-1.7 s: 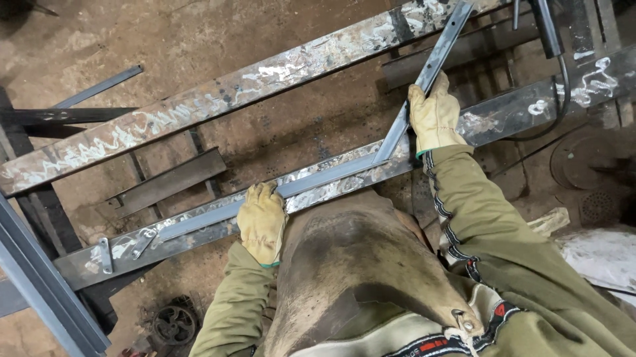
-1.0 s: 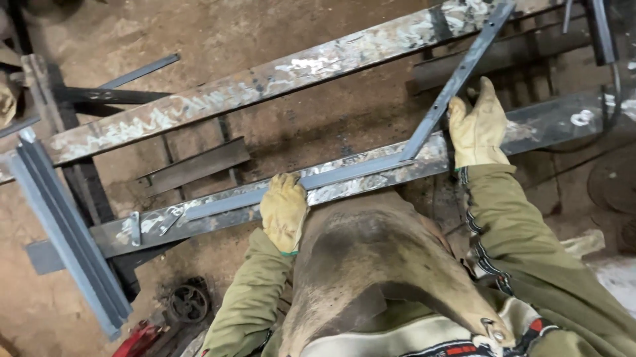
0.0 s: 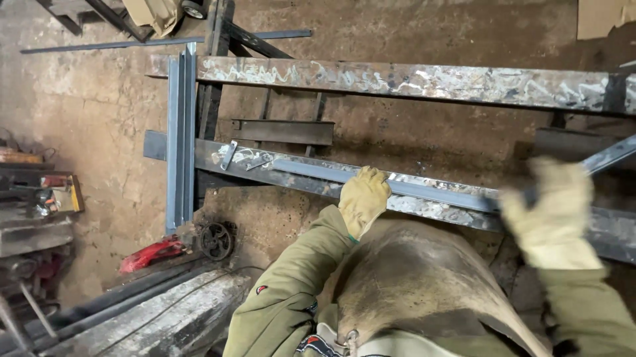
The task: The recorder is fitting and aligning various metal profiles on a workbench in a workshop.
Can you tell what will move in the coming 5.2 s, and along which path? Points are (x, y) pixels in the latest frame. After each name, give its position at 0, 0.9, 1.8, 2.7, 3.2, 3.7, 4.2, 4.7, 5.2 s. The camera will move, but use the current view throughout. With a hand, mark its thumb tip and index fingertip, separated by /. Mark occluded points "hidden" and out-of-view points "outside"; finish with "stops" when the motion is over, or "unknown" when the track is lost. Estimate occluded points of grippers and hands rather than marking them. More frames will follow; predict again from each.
bent blue-grey angle-iron frame: (437, 195) (429, 181) (399, 164) (418, 209) (430, 214) (427, 216) (429, 214) stops
small flat metal plate with holes: (229, 156) (229, 156) (229, 156) (229, 156) (229, 156) (229, 156) (229, 156) (229, 156) (232, 176)
small flat metal plate with holes: (258, 162) (258, 162) (258, 162) (258, 162) (258, 162) (279, 176) (266, 180) hidden hidden
left hand: (384, 191)/(382, 189) (350, 230)/(343, 216) (343, 297)/(343, 301) (261, 189)/(252, 167) (265, 194)/(259, 184) (277, 179)/(274, 172) (274, 188)/(275, 173) (277, 205)/(285, 176) (251, 185)/(233, 170)
right hand: (497, 205)/(525, 174) (463, 207)/(463, 175) (407, 165)/(402, 142) (359, 215)/(362, 184) (375, 215)/(377, 198) (374, 215)/(372, 199) (373, 215)/(371, 199) (375, 216)/(373, 201) (378, 216)/(376, 201)

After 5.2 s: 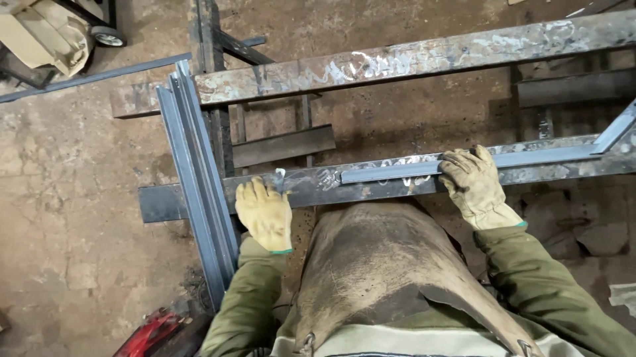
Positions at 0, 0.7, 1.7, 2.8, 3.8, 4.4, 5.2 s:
small flat metal plate with holes: (279, 182) (283, 177) (348, 166) (344, 170) (347, 171) stops
left hand: (290, 190)/(264, 180) (290, 183)/(266, 167) (342, 175)/(331, 165) (336, 180)/(333, 166) (338, 182)/(342, 169) (343, 183)/(342, 164) (345, 187)/(343, 163)

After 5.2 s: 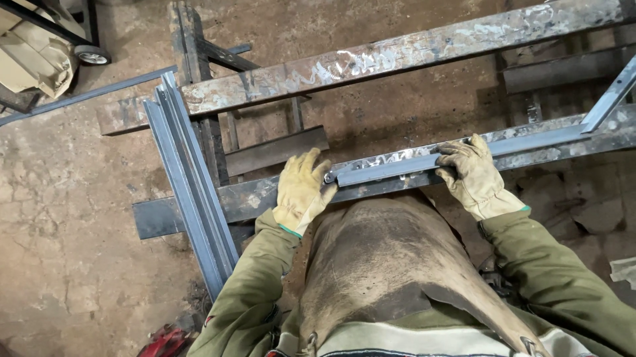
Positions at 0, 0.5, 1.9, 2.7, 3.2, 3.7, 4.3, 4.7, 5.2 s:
bent blue-grey angle-iron frame: (505, 147) (501, 143) (499, 143) (497, 146) (501, 146) (471, 154) (491, 154) (469, 150) (469, 150)
left hand: (334, 188)/(330, 164) (356, 195)/(333, 174) (340, 188)/(327, 168) (353, 192)/(341, 168) (353, 191)/(342, 170) (347, 192)/(337, 174) (389, 200)/(364, 168) (481, 232)/(464, 223) (528, 191)/(499, 182)
right hand: (440, 171)/(438, 162) (440, 164)/(443, 156) (435, 164)/(437, 155) (429, 175)/(428, 157) (429, 175)/(424, 153) (414, 182)/(413, 156) (449, 234)/(451, 213) (512, 247)/(509, 238) (573, 222)/(568, 217)

